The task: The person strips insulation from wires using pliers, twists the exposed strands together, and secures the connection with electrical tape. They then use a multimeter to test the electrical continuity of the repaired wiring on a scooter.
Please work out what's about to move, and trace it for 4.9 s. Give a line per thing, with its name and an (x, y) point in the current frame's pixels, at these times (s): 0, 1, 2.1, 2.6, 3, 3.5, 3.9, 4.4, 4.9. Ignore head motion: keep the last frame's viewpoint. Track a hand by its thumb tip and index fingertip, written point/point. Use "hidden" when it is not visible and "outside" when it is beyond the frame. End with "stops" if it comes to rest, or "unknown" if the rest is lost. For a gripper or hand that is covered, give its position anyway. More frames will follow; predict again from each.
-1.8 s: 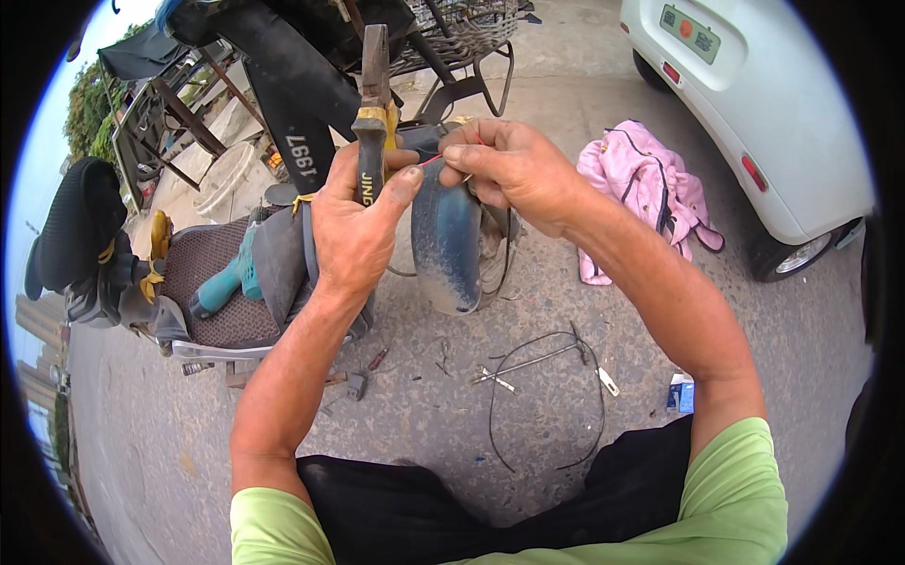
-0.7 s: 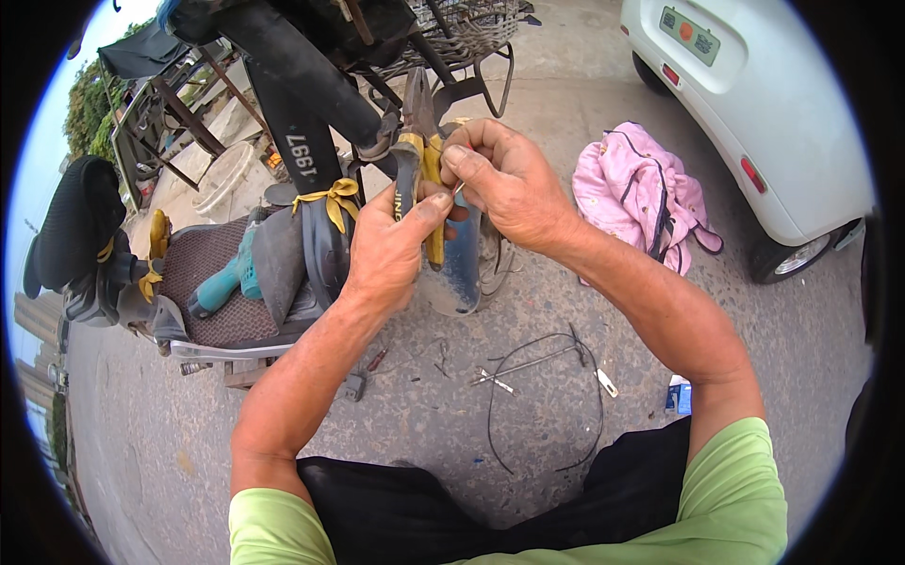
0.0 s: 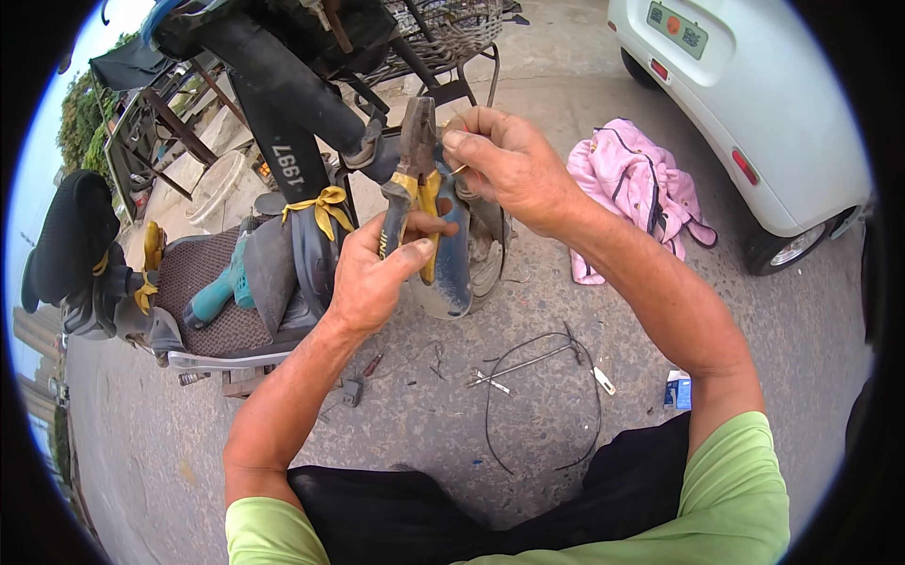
yellow and black pliers: (414, 184) (417, 184) (421, 192) (412, 183) (412, 191) (414, 194) (408, 202) (412, 200) (439, 196)
short black cable with red and white wires: (460, 169) (508, 235) (515, 230) (500, 234) (502, 234) (506, 234) (506, 234) (500, 236) (506, 230)
left hand: (424, 248)/(440, 226) (433, 241)/(425, 229) (433, 249)/(432, 245) (434, 249)/(430, 228) (428, 249)/(417, 231) (432, 259)/(428, 242) (426, 262)/(427, 260) (411, 261)/(435, 259) (434, 262)/(456, 259)
right hand: (449, 138)/(443, 147) (452, 145)/(459, 161) (457, 152)/(474, 160) (445, 142)/(453, 152) (448, 145)/(451, 155) (454, 150)/(469, 155) (456, 154)/(473, 160) (460, 148)/(473, 156) (487, 144)/(493, 150)

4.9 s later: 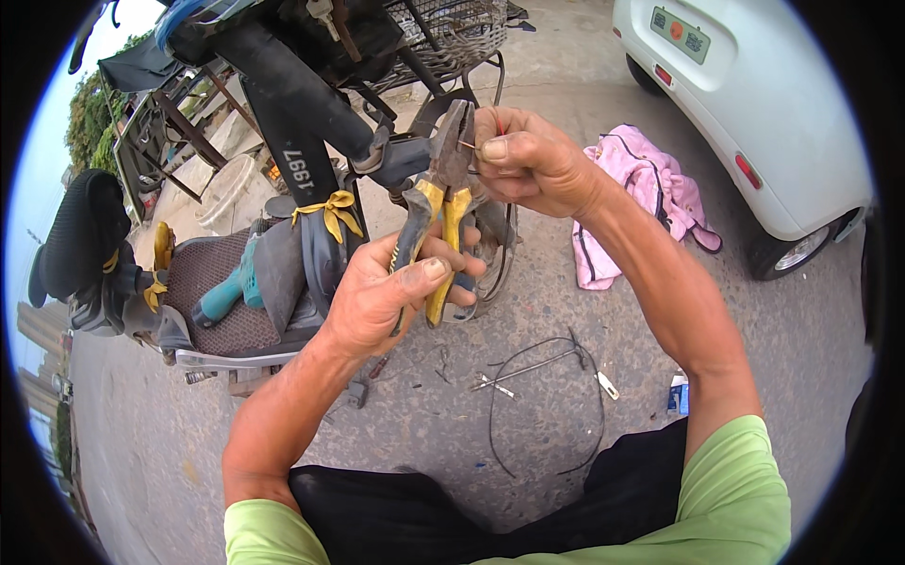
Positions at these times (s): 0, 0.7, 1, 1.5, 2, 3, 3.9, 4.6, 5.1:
yellow and black pliers: (441, 198) (463, 410) (426, 435) stops
short black cable with red and white wires: (508, 233) (526, 220) (527, 220) (532, 234) (507, 230) (543, 259) (556, 261) (514, 252) (514, 248)
gray scooter cable with red wire: hidden (452, 123) (449, 130) (453, 138) (430, 145) hidden hidden (431, 161) (435, 172)
left hand: (437, 263)/(459, 261) (443, 423)/(446, 405) (449, 307)/(451, 282) (442, 187)/(442, 171) (414, 183)/(411, 168) (414, 177)/(419, 165) (416, 193)/(410, 184) (413, 184)/(419, 145) (417, 179)/(418, 183)
right hand: (489, 150)/(496, 156) (481, 148)/(476, 149) (464, 169)/(472, 170) (459, 182)/(463, 185) (454, 155)/(441, 181) (453, 187)/(445, 192) (444, 190)/(449, 182) (459, 158)/(473, 175) (446, 180)/(457, 188)

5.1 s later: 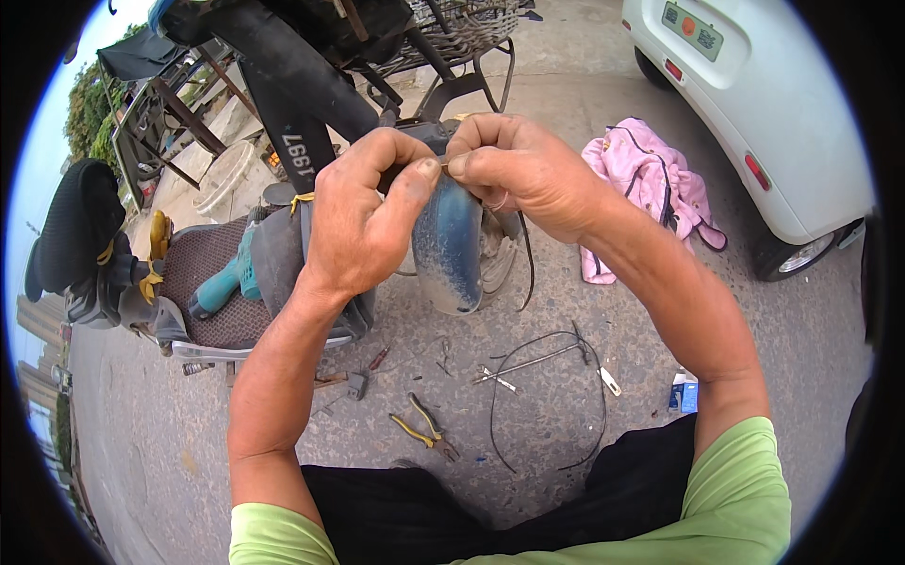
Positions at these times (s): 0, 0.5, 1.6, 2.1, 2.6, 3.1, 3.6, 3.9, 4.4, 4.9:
short black cable with red and white wires: (527, 243) hidden (541, 249) (546, 248) (577, 280) (585, 287) (594, 301) (603, 301) (596, 285) (594, 296)
gray scooter cable with red wire: (444, 160) (436, 155) (448, 143) (454, 147) (464, 166) (488, 170) (494, 169) (491, 168) (519, 201) (508, 176)
left hand: (425, 167)/(426, 171) (407, 138)/(411, 175) (416, 147)/(431, 194) (444, 195)/(449, 178) (458, 206)/(454, 228) (510, 197)/(495, 247) (524, 183)/(529, 203) (518, 187)/(525, 203) (510, 227)/(514, 182) (512, 236)/(515, 222)
right hand: (456, 168)/(468, 177) (467, 169)/(469, 164) (462, 191)/(467, 197) (472, 192)/(476, 203) (505, 219)/(494, 204) (544, 235)/(540, 234) (560, 249)/(557, 249) (549, 231)/(548, 243) (546, 224)/(541, 233) (540, 237)/(530, 243)

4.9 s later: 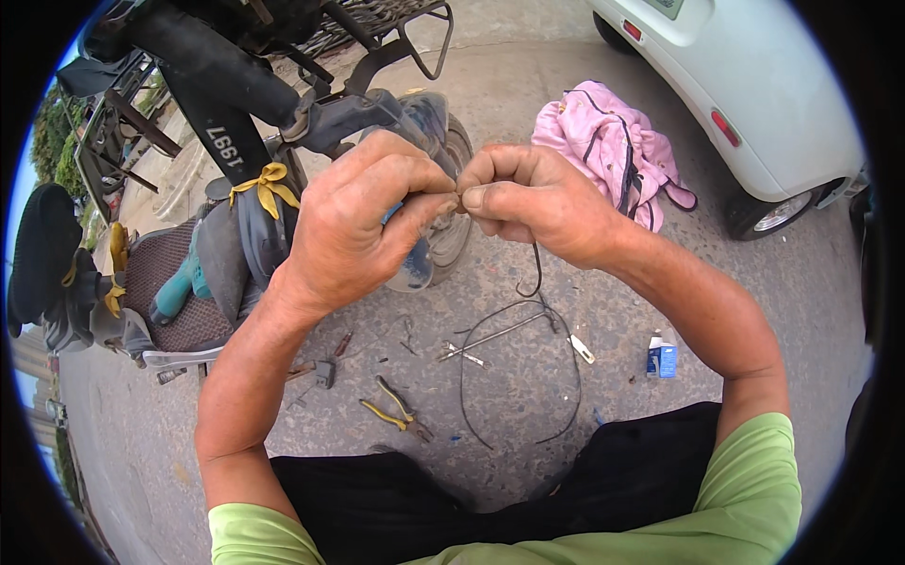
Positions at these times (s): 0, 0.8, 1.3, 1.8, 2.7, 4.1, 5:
short black cable with red and white wires: (537, 260) (560, 271) (543, 272) (522, 285) (531, 292) (523, 235) (535, 266)
gray scooter cable with red wire: (428, 138) (436, 131) (431, 146) (432, 171) (446, 170) (429, 183) (437, 151)
left hand: (439, 202)/(438, 186) (442, 176)/(435, 204) (451, 208)/(451, 195) (452, 231)/(450, 219) (453, 210)/(463, 207) (466, 223)/(466, 224) (448, 186)/(447, 197)
right hand: (470, 200)/(461, 208) (491, 193)/(483, 200) (489, 202)/(480, 209) (477, 229)/(474, 228) (476, 232)/(475, 232) (493, 240)/(492, 237) (488, 205)/(491, 221)

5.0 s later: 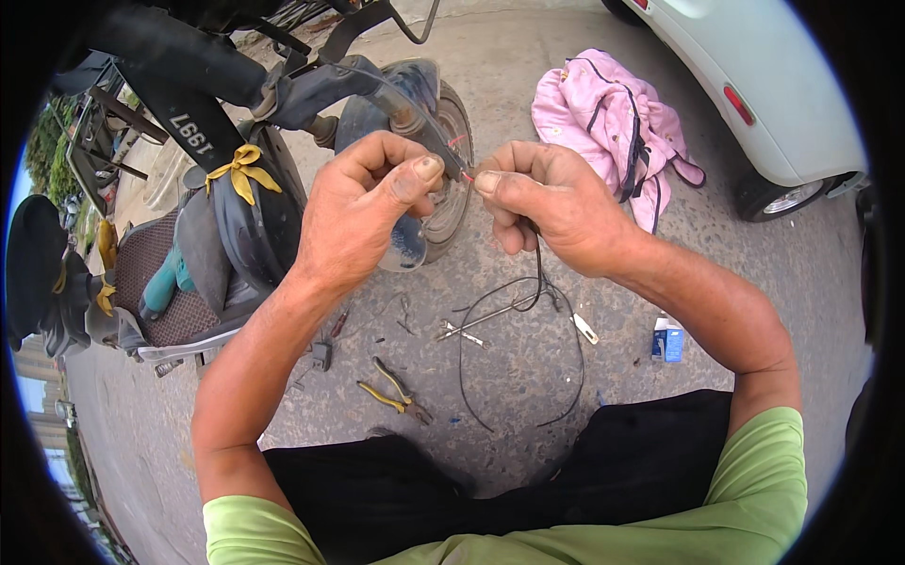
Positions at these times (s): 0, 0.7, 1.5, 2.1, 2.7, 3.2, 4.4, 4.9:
short black cable with red and white wires: (537, 251) (527, 206) (544, 277) (519, 227) (543, 259) (540, 261) (498, 262) (535, 253)
gray scooter cable with red wire: (421, 120) (430, 131) (419, 125) (410, 137) (410, 133) (418, 108) (428, 117) hidden
left hand: (434, 161)/(435, 172) (457, 186)/(462, 184) (449, 175)/(460, 182) (468, 187)/(468, 187) (461, 176)/(457, 189) (433, 134)/(464, 169) (436, 202)/(442, 212) (364, 133)/(393, 111)
right hand: (482, 181)/(487, 199) (483, 206)/(488, 203) (477, 201)/(483, 214) (491, 215)/(502, 201) (481, 193)/(493, 206) (490, 174)/(483, 201) (495, 166)/(470, 174) (498, 222)/(488, 218)

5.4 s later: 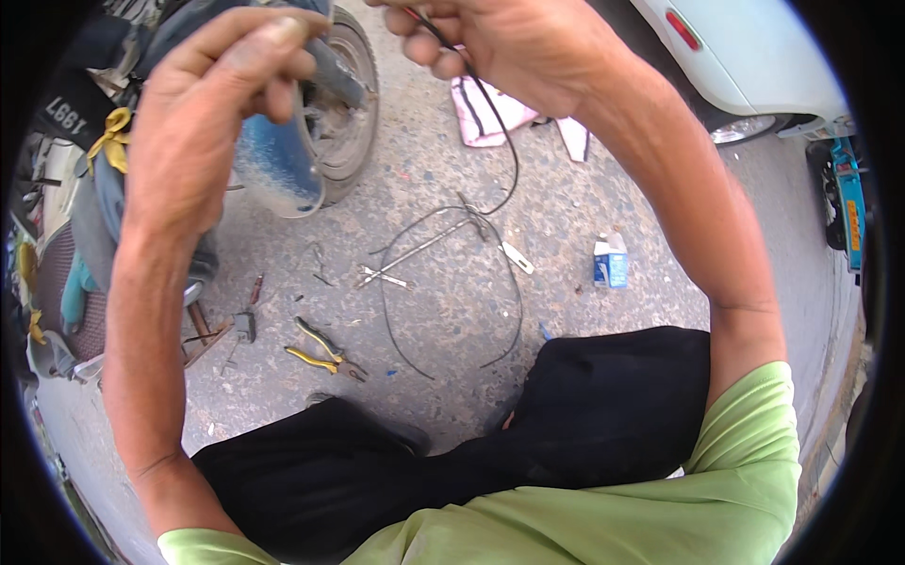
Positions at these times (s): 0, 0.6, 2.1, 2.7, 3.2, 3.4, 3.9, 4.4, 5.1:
short black cable with red and white wires: (502, 124) (449, 125) (335, 179) (325, 189) (334, 199) (363, 171) (361, 142) hidden hidden
gray scooter cable with red wire: hidden outside (255, 1) outside hidden hidden hidden hidden hidden
left hand: (280, 35)/(316, 28) (377, 158)/(381, 140) (127, 351)/(125, 340) (255, 405)/(256, 401) (310, 515)/(314, 524) (321, 512)/(326, 528) stops
right hand: (397, 31)/(390, 57) (382, 23)/(391, 27) (294, 65)/(302, 68) (288, 78)/(293, 82) (297, 72)/(305, 78) (308, 45)/(313, 53) (302, 23)/(308, 31) (266, 1)/(269, 15) outside

